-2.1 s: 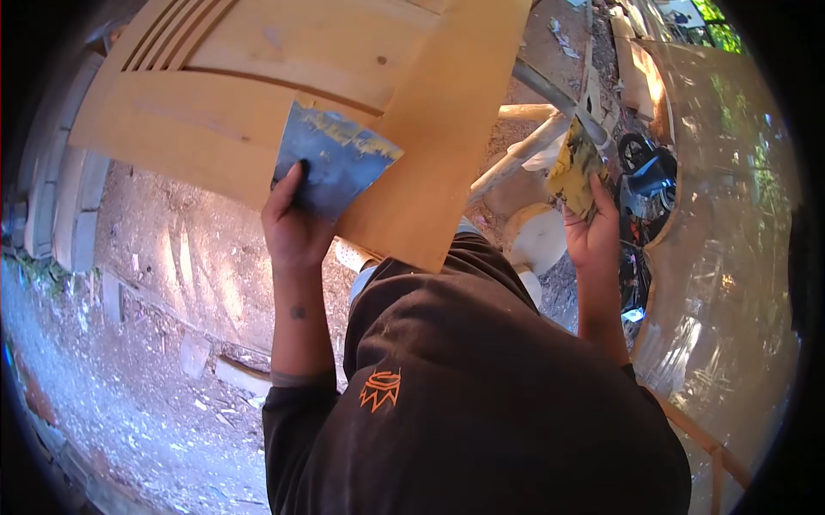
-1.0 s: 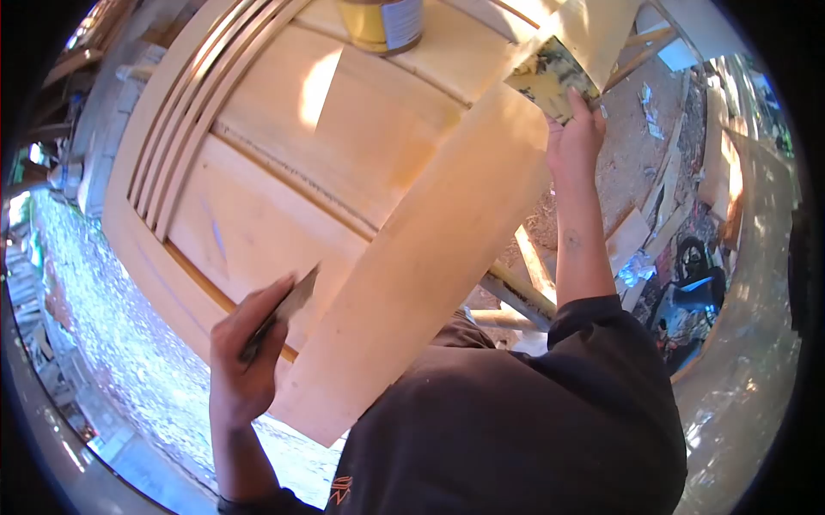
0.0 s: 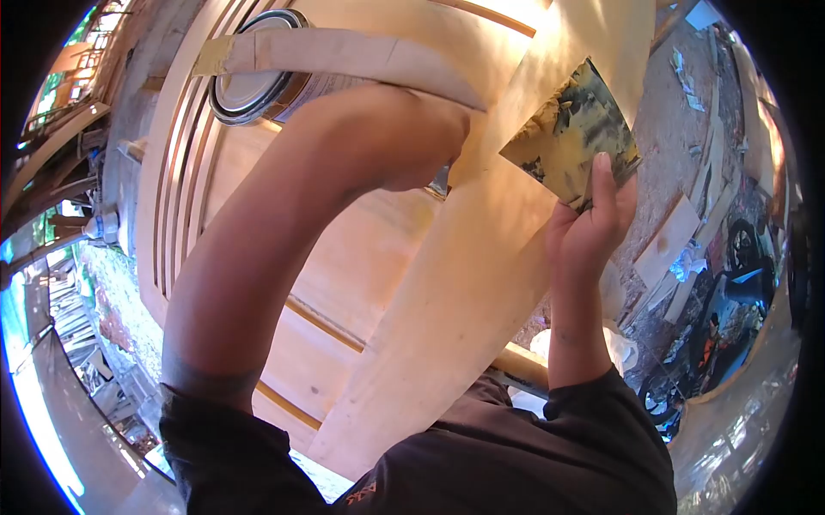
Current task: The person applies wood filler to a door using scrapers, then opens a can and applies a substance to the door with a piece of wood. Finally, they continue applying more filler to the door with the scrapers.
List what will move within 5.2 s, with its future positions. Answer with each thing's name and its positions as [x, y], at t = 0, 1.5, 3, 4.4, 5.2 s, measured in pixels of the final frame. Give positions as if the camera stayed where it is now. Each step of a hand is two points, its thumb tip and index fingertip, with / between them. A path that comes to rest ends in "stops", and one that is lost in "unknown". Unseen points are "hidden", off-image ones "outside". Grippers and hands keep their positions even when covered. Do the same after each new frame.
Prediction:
dark metal scraper with filler on its edge: [441, 180] [352, 204] [349, 214] [326, 283] [312, 331]
wide metal scraper covered in yellow filler: [571, 136] [576, 143] [575, 145] [591, 134] [586, 145]
left hand: [398, 144]/[424, 155] [365, 234]/[397, 203] [359, 249]/[398, 235] [346, 328]/[369, 300] [328, 370]/[346, 344]

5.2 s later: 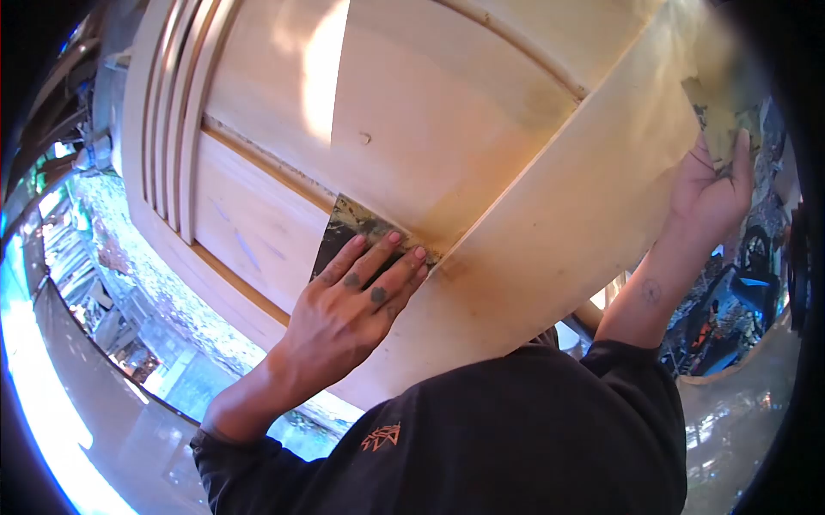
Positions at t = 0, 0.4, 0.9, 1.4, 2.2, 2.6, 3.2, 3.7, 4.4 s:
dark metal scraper with filler on its edge: [365, 248] [386, 230] [388, 190] [346, 263] [315, 304] [319, 300] [390, 153] [347, 216] [418, 97]
wide metal scraper covered in yellow filler: [724, 113] [718, 107] [725, 111] [745, 111] hidden hidden [739, 113] [726, 97] [712, 86]
left hand: [385, 305]/[413, 268] [401, 272]/[444, 247] [416, 252]/[439, 229] [369, 311]/[385, 287] [328, 332]/[335, 318] [336, 327]/[342, 312] [421, 213]/[436, 179] [377, 277]/[403, 243] [441, 151]/[493, 131]
right hand: [745, 134]/[740, 108] [744, 132]/[740, 107] [747, 151]/[740, 112] [750, 135]/[746, 109] [752, 129]/[741, 100] [750, 129]/[739, 98] [750, 133]/[745, 108] [744, 124]/[737, 95] [740, 113]/[738, 91]

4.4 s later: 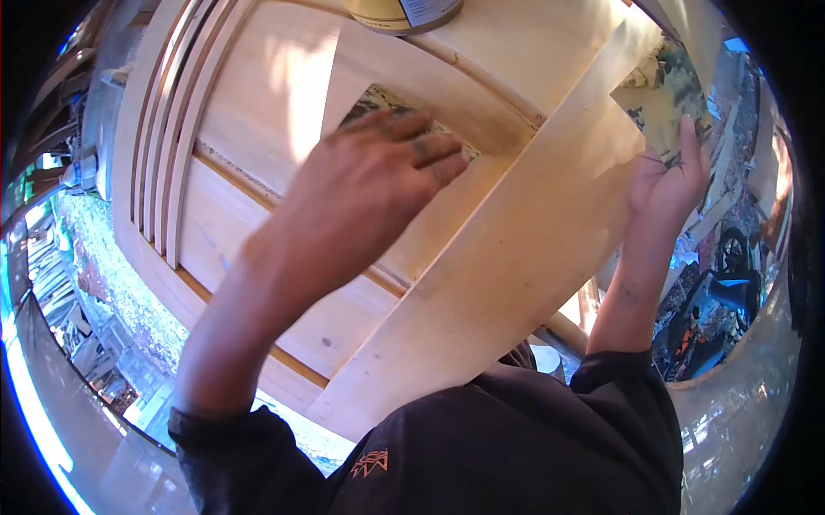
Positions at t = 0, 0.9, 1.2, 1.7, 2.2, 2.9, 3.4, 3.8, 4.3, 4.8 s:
dark metal scraper with filler on its edge: [393, 131] [378, 186] [326, 267] [430, 143] [340, 282] [359, 242] [328, 229] [317, 322] [313, 406] [360, 432]
wide metal scraper covered in yellow filler: [661, 97] [662, 94] [663, 99] [661, 96] [664, 95] [665, 105] [659, 88] [653, 75] [502, 324] [392, 381]
left hand: [413, 177]/[458, 159] [391, 227]/[432, 216] [351, 312]/[377, 287] [458, 194]/[475, 187] [352, 319]/[389, 296] [381, 294]/[420, 263] [338, 268]/[390, 238] [346, 324]/[364, 311] [329, 427]/[293, 390] [380, 430]/[369, 456]
right hand: [690, 115]/[688, 96] [687, 116]/[688, 97] [688, 116]/[689, 98] [688, 117]/[689, 99] [685, 115]/[689, 101] [690, 118]/[690, 103] [682, 122]/[685, 109] [662, 96]/[664, 87] [527, 348]/[534, 287] [407, 400]/[396, 344]

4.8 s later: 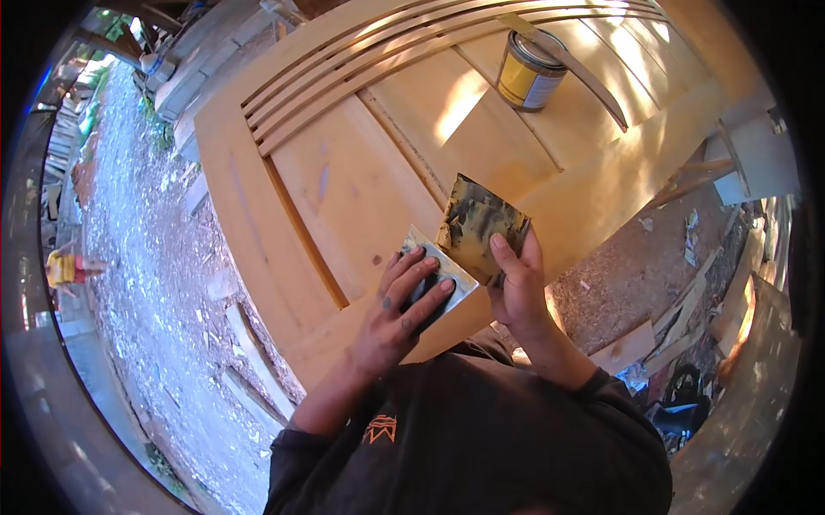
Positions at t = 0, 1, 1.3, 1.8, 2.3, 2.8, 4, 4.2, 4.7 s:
dark metal scraper with filler on its edge: [432, 281] [387, 260] [338, 266] [393, 283] [439, 246] [457, 226] [443, 178] [449, 191] [458, 149]
wide metal scraper covered in yellow filler: [485, 229] [445, 266] [489, 226] [470, 215] [504, 159] [501, 128] [494, 134] stops
left hand: [429, 309]/[449, 281] [383, 255]/[376, 228] [330, 271]/[313, 254] [392, 316]/[424, 278] [423, 257]/[446, 228] [469, 242]/[473, 214] [429, 182]/[460, 175] [441, 197]/[465, 187] [462, 164]/[477, 147]
right hand: [496, 236]/[497, 204] [457, 249]/[436, 224] [508, 212]/[495, 176] [483, 210]/[480, 189] [516, 150]/[517, 137] [515, 124]/[510, 114] [507, 129]/[499, 117] [508, 128]/[499, 116] [503, 128]/[499, 123]

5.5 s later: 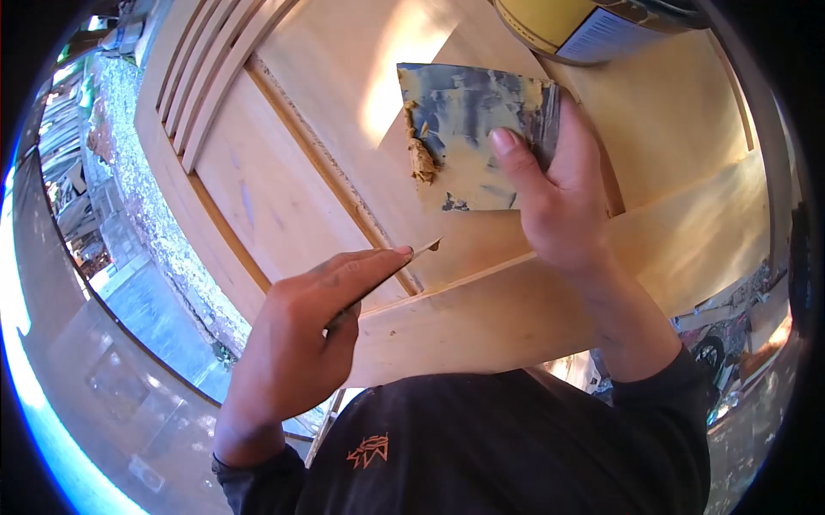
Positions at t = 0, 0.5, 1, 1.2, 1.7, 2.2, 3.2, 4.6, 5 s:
dark metal scraper with filler on its edge: [376, 286] [421, 315] [419, 303] [421, 292] [374, 266] [373, 266] [365, 261] [450, 309] [454, 304]
wide metal scraper covered in yellow filler: [477, 138] [463, 143] [447, 142] [449, 141] [464, 133] [478, 131] [452, 175] [461, 135] [449, 139]
left hand: [350, 306]/[399, 260] [416, 338]/[455, 292] [388, 319]/[446, 294] [384, 308]/[445, 291] [387, 304]/[417, 276] [394, 320]/[401, 303] [375, 282]/[395, 269] [443, 332]/[488, 280] [416, 320]/[487, 279]
right hand: [502, 123]/[510, 102] [482, 137]/[486, 101] [465, 132]/[469, 100] [472, 130]/[482, 104] [492, 121]/[488, 86] [504, 117]/[501, 74] [500, 146]/[474, 87] [484, 131]/[491, 88] [473, 139]/[481, 93]

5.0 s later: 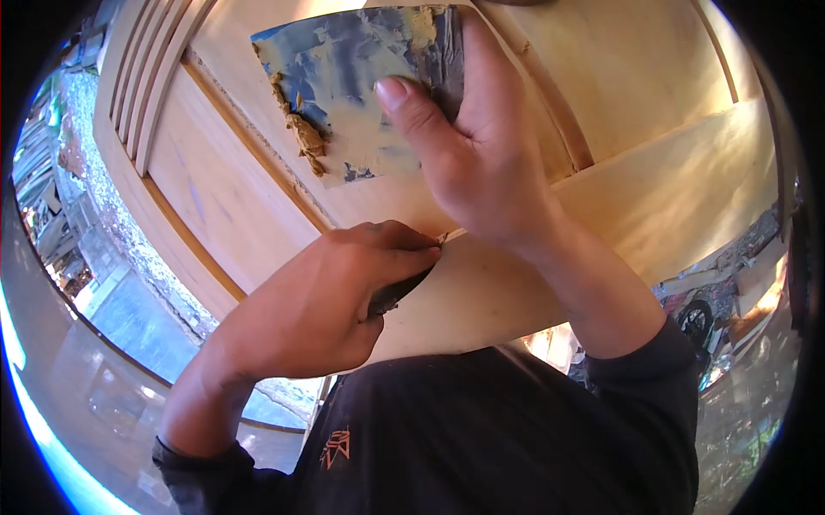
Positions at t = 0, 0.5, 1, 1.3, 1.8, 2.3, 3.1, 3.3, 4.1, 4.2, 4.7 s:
dark metal scraper with filler on its edge: [397, 283] [408, 267] [331, 257] [370, 211] [315, 235] [278, 269] [345, 257] [381, 212] [456, 274] [456, 282] [435, 240]
wide metal scraper covered in yellow filler: [361, 93] [362, 87] [388, 72] [402, 70] [397, 72] [391, 74] [414, 78] [403, 67] [391, 63] [387, 63] [387, 53]
left hand: [356, 304]/[434, 251] [364, 286]/[436, 245] [323, 301]/[382, 251] [402, 283]/[430, 244] [352, 293]/[364, 258] [303, 318]/[318, 299] [378, 305]/[394, 271] [431, 271]/[443, 234] [437, 310]/[494, 240] [428, 306]/[487, 242] [404, 270]/[477, 235]
right hand: [389, 88]/[397, 37] [389, 70]/[390, 18] [435, 53]/outside [430, 39]/outside [421, 39]/outside [437, 56]/[419, 3] [442, 61]/[439, 7] [446, 58]/outside [421, 47]/[440, 33] [416, 50]/[433, 34] [413, 37]/[425, 6]

